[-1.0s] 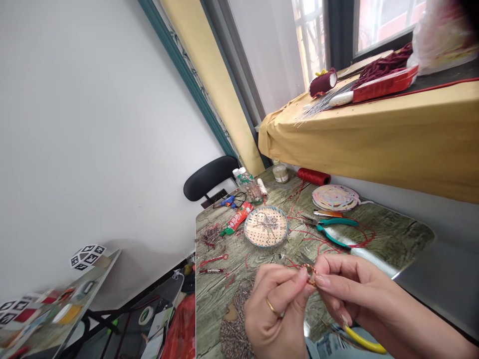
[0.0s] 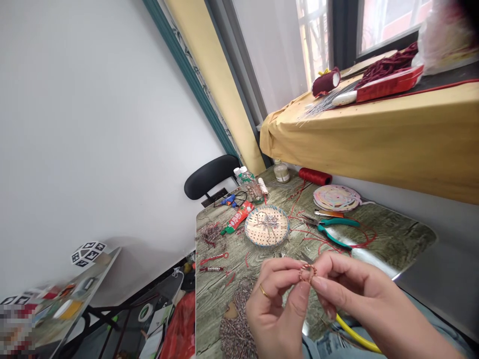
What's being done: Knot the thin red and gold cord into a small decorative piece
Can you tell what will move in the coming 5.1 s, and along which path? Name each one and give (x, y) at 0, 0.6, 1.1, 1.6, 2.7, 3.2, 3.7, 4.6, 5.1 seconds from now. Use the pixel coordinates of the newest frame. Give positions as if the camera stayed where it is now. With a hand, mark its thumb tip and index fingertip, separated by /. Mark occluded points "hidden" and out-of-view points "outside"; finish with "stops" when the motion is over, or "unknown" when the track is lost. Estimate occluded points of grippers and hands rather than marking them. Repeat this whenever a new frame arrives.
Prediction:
red and gold cord ring: (308, 273) (310, 281) (314, 293) (314, 297) (279, 278) (282, 290) (270, 263) (276, 265) (277, 266)
orange lighter with black and silver top: (329, 213) (329, 213) (329, 213) (329, 213) (329, 213) (312, 213) hidden (290, 269) (292, 273)
left hand: (308, 283)/(308, 281) (302, 279)/(307, 289) (298, 281)/(310, 300) (304, 286)/(318, 313) (271, 263)/(281, 283) (262, 270)/(281, 297) (271, 263)/(272, 271) (269, 273)/(271, 264) (269, 273)/(273, 268)
right hand: (301, 285)/(318, 301) (304, 273)/(310, 294) (305, 287)/(318, 308) (307, 288)/(323, 316) (320, 220)/(320, 212) (313, 209)/(312, 204) (286, 229)/(294, 242) (276, 268)/(279, 270) (274, 268)/(276, 275)

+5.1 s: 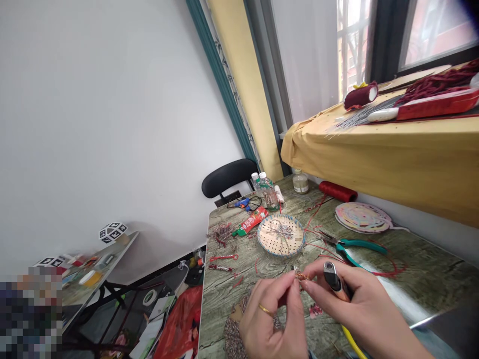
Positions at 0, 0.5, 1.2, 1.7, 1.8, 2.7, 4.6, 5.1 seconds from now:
red and gold cord ring: (301, 276) (303, 286) (293, 272) (290, 273) (292, 281) (298, 282) (309, 297) (307, 296)
orange lighter with black and silver top: (335, 281) (343, 282) (329, 272) (317, 271) (319, 271) (321, 293) hidden hidden
left hand: (292, 282)/(301, 277) (285, 266)/(301, 287) (292, 268)/(293, 279) (285, 266)/(290, 280) (285, 267)/(293, 286) (289, 264)/(296, 290) (293, 280)/(301, 308) unknown
right hand: (298, 278)/(297, 285) (303, 275)/(308, 296) (312, 289)/(310, 281) (318, 266)/(310, 275) (315, 266)/(314, 286) (312, 272)/(336, 307) unknown

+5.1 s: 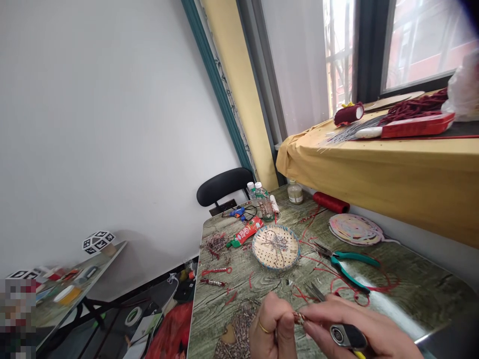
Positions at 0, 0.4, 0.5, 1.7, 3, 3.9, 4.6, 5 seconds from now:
red and gold cord ring: (300, 316) (298, 315) (301, 305) (292, 295) (295, 298) (298, 305) (295, 312) (293, 316)
orange lighter with black and silver top: hidden hidden (346, 296) (320, 301) (318, 311) (319, 312) (352, 273) (343, 330)

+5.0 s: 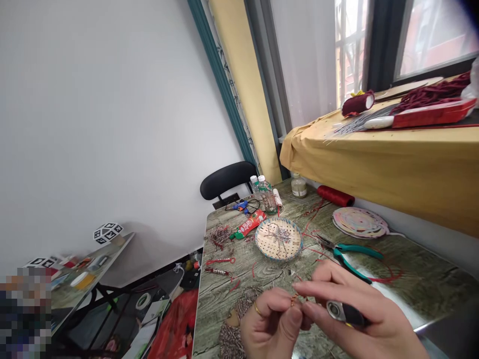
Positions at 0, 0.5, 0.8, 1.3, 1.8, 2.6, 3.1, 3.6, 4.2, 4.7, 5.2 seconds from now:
red and gold cord ring: (296, 301) (299, 306) (303, 309) (306, 318) (297, 293) (297, 284) (299, 295) (314, 277) (306, 296) (311, 309) (308, 305)
orange lighter with black and silver top: (346, 314) (348, 304) (355, 305) (355, 315) (333, 274) (326, 268) (344, 287) (352, 287) (343, 285) (334, 281) (343, 284)
right hand: (304, 302)/(294, 285) (298, 301)/(294, 303) (301, 312)/(297, 303) (298, 316)/(310, 331) (302, 278)/(300, 289) (300, 273)/(301, 291) (299, 295)/(294, 287) (304, 284)/(301, 262) (312, 310)/(293, 284) (321, 322)/(306, 314) (312, 315)/(324, 322)

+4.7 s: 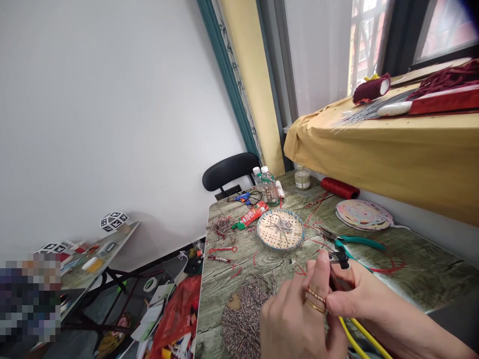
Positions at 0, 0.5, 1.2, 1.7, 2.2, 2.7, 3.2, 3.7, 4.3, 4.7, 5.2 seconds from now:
red and gold cord ring: (316, 296) (313, 292) (339, 260) (309, 278) (307, 281) (274, 263) (278, 262) (271, 253) (272, 252) stops
orange lighter with black and silver top: (341, 269) (350, 273) (368, 250) (331, 259) (323, 252) (315, 248) (308, 241) (298, 231) stops
small pale bead charm: hidden hidden hidden hidden hidden hidden (279, 225) (274, 223) (264, 243) (262, 243) (268, 245)
left hand: (330, 302)/(314, 245) (311, 280)/(319, 248) (358, 307)/(372, 289) (337, 298)/(359, 270) (330, 300)/(334, 256) (293, 280)/(283, 255) (296, 276)/(286, 247) (283, 258)/(281, 242) (285, 253)/(282, 246) (284, 247)/(283, 228) (292, 246)/(287, 223)
right hand: (327, 308)/(310, 301) (318, 302)/(328, 308) (333, 255)/(326, 255) (312, 276)/(309, 281) (310, 260)/(304, 259) (318, 254)/(316, 247) (276, 232)/(275, 226) (270, 229)/(271, 229) (268, 241)/(264, 256) (270, 241)/(264, 251) (279, 244)/(268, 252)

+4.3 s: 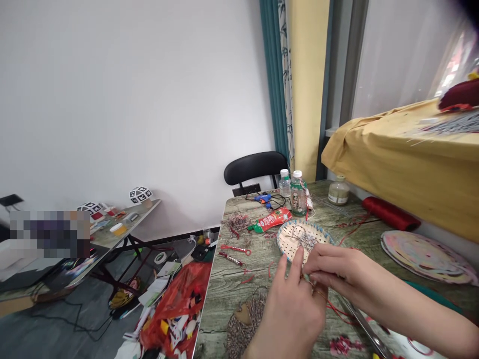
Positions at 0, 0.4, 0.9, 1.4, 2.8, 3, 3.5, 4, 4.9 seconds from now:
red and gold cord ring: (302, 277) (306, 278) (313, 279) (309, 278) (297, 276) (291, 276) (294, 277) (338, 312) (351, 298)
small pale bead charm: (305, 271) (305, 273) (313, 277) (316, 272) (315, 249) hidden hidden hidden hidden
left hand: (327, 289)/(321, 276) (330, 283)/(330, 256) (339, 284)/(334, 250) (335, 282)/(323, 251) (318, 287)/(307, 253) (312, 291)/(304, 255) (249, 269)/(278, 230) (270, 294)/(340, 278) unknown
right hand: (310, 270)/(303, 289) (322, 277)/(306, 283) (333, 285)/(309, 285) (320, 278)/(309, 276) (314, 254)/(314, 257) (311, 250)/(312, 245) (309, 276)/(298, 273) (319, 313)/(328, 328) (347, 309)/(331, 279)

